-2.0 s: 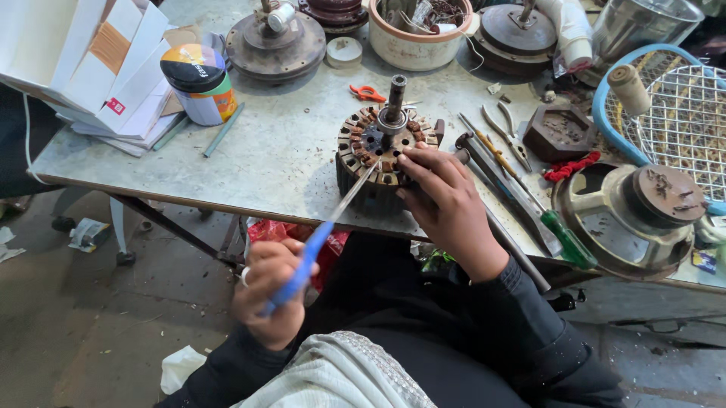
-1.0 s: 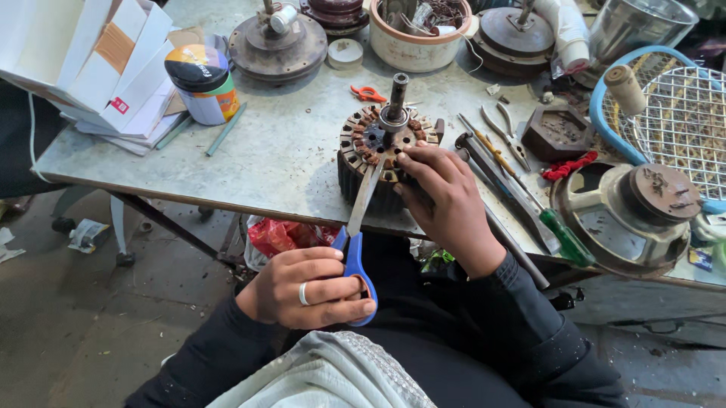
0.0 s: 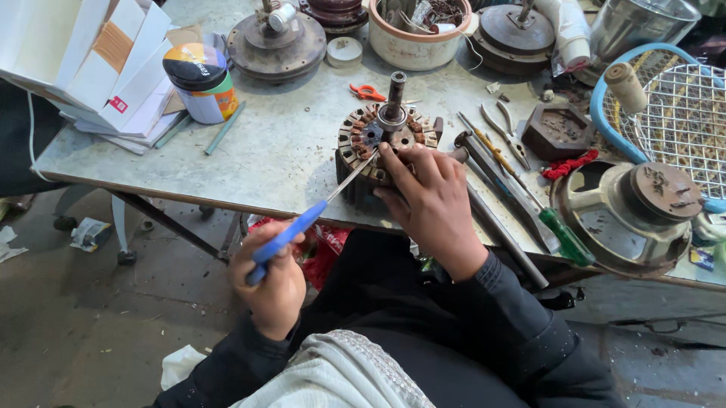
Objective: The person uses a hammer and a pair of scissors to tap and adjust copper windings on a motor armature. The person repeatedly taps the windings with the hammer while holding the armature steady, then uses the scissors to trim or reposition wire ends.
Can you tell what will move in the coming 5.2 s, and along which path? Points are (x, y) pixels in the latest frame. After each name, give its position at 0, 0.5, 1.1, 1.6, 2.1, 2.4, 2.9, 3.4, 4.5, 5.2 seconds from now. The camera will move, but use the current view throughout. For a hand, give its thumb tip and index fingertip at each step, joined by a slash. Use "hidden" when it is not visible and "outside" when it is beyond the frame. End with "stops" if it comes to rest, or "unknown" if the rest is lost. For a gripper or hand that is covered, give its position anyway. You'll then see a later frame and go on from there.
blue-handled scissors: (323, 205) (304, 191) (297, 189) (297, 187) (312, 197) (314, 197) (311, 198) (305, 191) (317, 203) (312, 195)
left hand: (285, 243)/(275, 228) (247, 213)/(240, 193) (235, 198)/(234, 189) (236, 197)/(235, 188) (274, 234)/(263, 219) (279, 253)/(273, 206) (290, 226)/(289, 202) (265, 204)/(277, 188) (285, 236)/(287, 204) (294, 223)/(287, 226)

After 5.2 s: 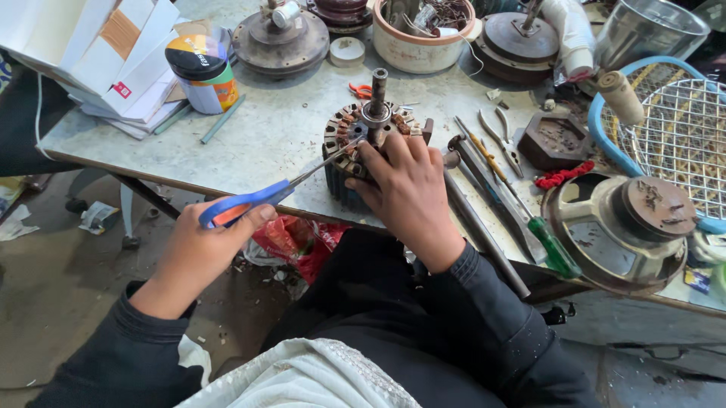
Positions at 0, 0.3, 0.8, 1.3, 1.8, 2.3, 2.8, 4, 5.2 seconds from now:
blue-handled scissors: (289, 186) (285, 185) (284, 182) (296, 192) (294, 199) (307, 203) (294, 200) (305, 209) (314, 209)
left hand: (268, 212)/(262, 215) (267, 208)/(274, 221) (263, 205)/(270, 221) (280, 246)/(257, 183) (262, 267)/(271, 221) (298, 282)/(314, 255) (270, 237)/(265, 234) (295, 281)/(305, 237) (305, 226)/(311, 239)

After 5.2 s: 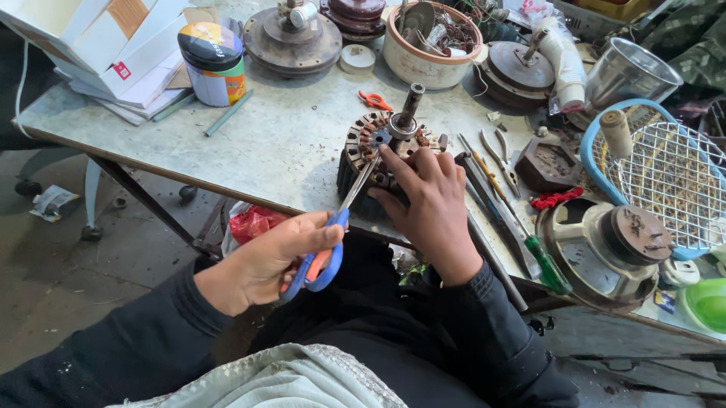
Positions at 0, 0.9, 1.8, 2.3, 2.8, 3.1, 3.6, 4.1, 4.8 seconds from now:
blue-handled scissors: (343, 212) (359, 205) (360, 208) (354, 207) (347, 213) (340, 212) (337, 212) (332, 208) (335, 205)
metal claw hammer: (482, 241) (482, 241) (482, 241) (476, 228) (488, 213) (464, 212) (456, 191) (500, 168) (464, 181)
left hand: (335, 228)/(335, 241) (322, 363)/(378, 264) (298, 343)/(348, 279) (276, 330)/(334, 275) (263, 325)/(327, 274) (257, 324)/(322, 274) (238, 313)/(312, 269) (228, 311)/(305, 266) (223, 304)/(303, 259)
right hand: (372, 193)/(382, 146) (375, 192)/(384, 144) (378, 192)/(388, 142) (469, 234)/(491, 204) (491, 234)/(498, 216) (467, 250)/(486, 205) (463, 229)/(472, 183) (483, 229)/(507, 182) (454, 220)/(466, 179)

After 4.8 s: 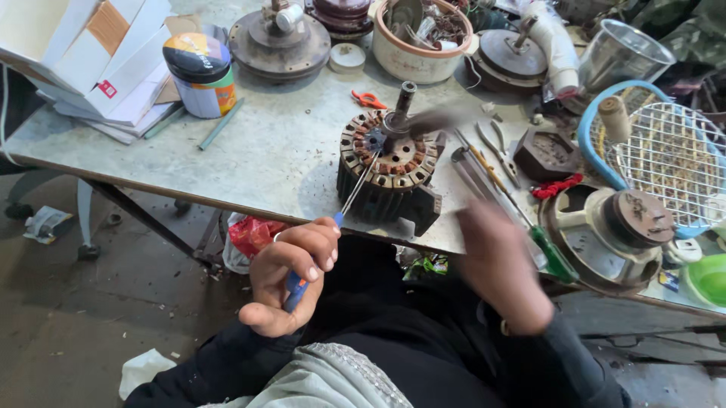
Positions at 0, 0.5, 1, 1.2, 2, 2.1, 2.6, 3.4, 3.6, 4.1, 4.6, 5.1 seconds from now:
blue-handled scissors: (340, 215) (339, 216) (337, 216) (338, 218) (330, 211) (332, 209) (329, 208) (326, 206) (328, 208) (337, 210) (319, 198) (300, 188)
metal claw hammer: (467, 181) (427, 183) (432, 179) (610, 149) (474, 166) (583, 147) (651, 140) (490, 166) (468, 186) (465, 186) (462, 179) (459, 180)
left hand: (234, 325)/(311, 272) (230, 316)/(303, 270) (219, 318)/(299, 266) (219, 317)/(299, 264) (201, 299)/(288, 260) (202, 296)/(288, 259) (197, 293)/(283, 255) (197, 282)/(277, 248) (196, 282)/(278, 249) (291, 337)/(291, 239) (234, 233)/(249, 221) (206, 198)/(219, 186)
right hand: (459, 220)/(469, 179) (439, 227)/(440, 174) (448, 232)/(444, 183) (543, 217)/(579, 171) (484, 221)/(494, 172) (500, 215)/(514, 172) (526, 203)/(553, 168) (480, 213)/(493, 162) (462, 218)/(468, 164) (454, 220)/(462, 172) stops

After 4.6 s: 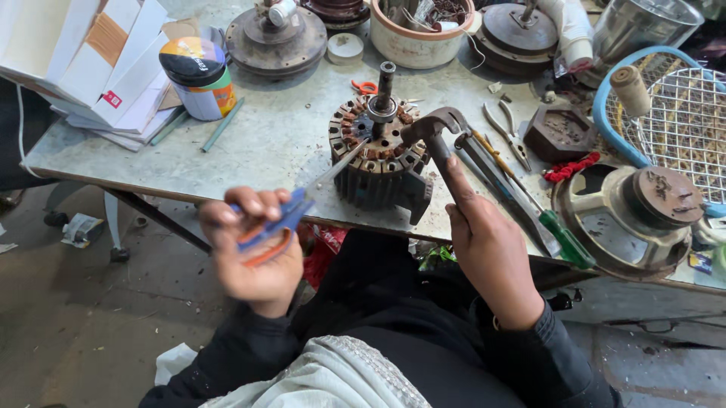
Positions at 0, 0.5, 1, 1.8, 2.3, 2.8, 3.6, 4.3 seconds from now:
blue-handled scissors: (304, 196) (289, 186) (328, 211) (334, 215) (330, 218) (322, 213) (322, 207) (313, 209)
metal claw hammer: (448, 169) (446, 170) (448, 172) (448, 173) (448, 173) (469, 169) (687, 176) (429, 160)
left hand: (218, 235)/(235, 223) (196, 201)/(209, 189) (314, 266)/(268, 218) (318, 271)/(316, 234) (304, 305)/(318, 271) (268, 300)/(298, 268) (256, 289)/(293, 261) (247, 282)/(281, 255)
right hand: (450, 212)/(453, 159) (446, 212)/(449, 162) (447, 214)/(452, 162) (447, 215)/(453, 162) (447, 216)/(454, 163) (463, 210)/(478, 151) (489, 211)/(493, 179) (457, 213)/(452, 159)

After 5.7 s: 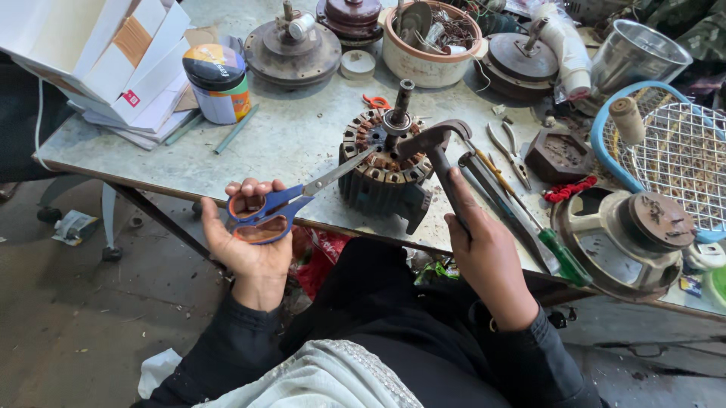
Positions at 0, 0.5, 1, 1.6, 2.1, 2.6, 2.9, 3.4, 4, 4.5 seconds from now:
blue-handled scissors: (304, 192) (315, 196) (318, 202) (305, 192) (308, 191) (307, 186) (317, 196) (313, 203) (277, 211) (307, 212)
metal claw hammer: (448, 181) (463, 186) (488, 209) (473, 220) (504, 237) stops
left hand: (200, 197)/(231, 194) (261, 214)/(247, 178) (298, 255)/(288, 206) (292, 235)/(270, 191) (288, 231)/(288, 187) (287, 228)/(300, 201) (309, 242)/(294, 192) (293, 237)/(291, 218) (259, 247)/(257, 229) (294, 233)/(279, 225)
right hand: (448, 219)/(456, 169) (456, 222)/(480, 174) (483, 233)/(491, 194) (445, 209)/(454, 170) (399, 187)/(412, 141) (399, 187)/(412, 142) (401, 187)/(413, 143) (402, 188)/(415, 143) stops

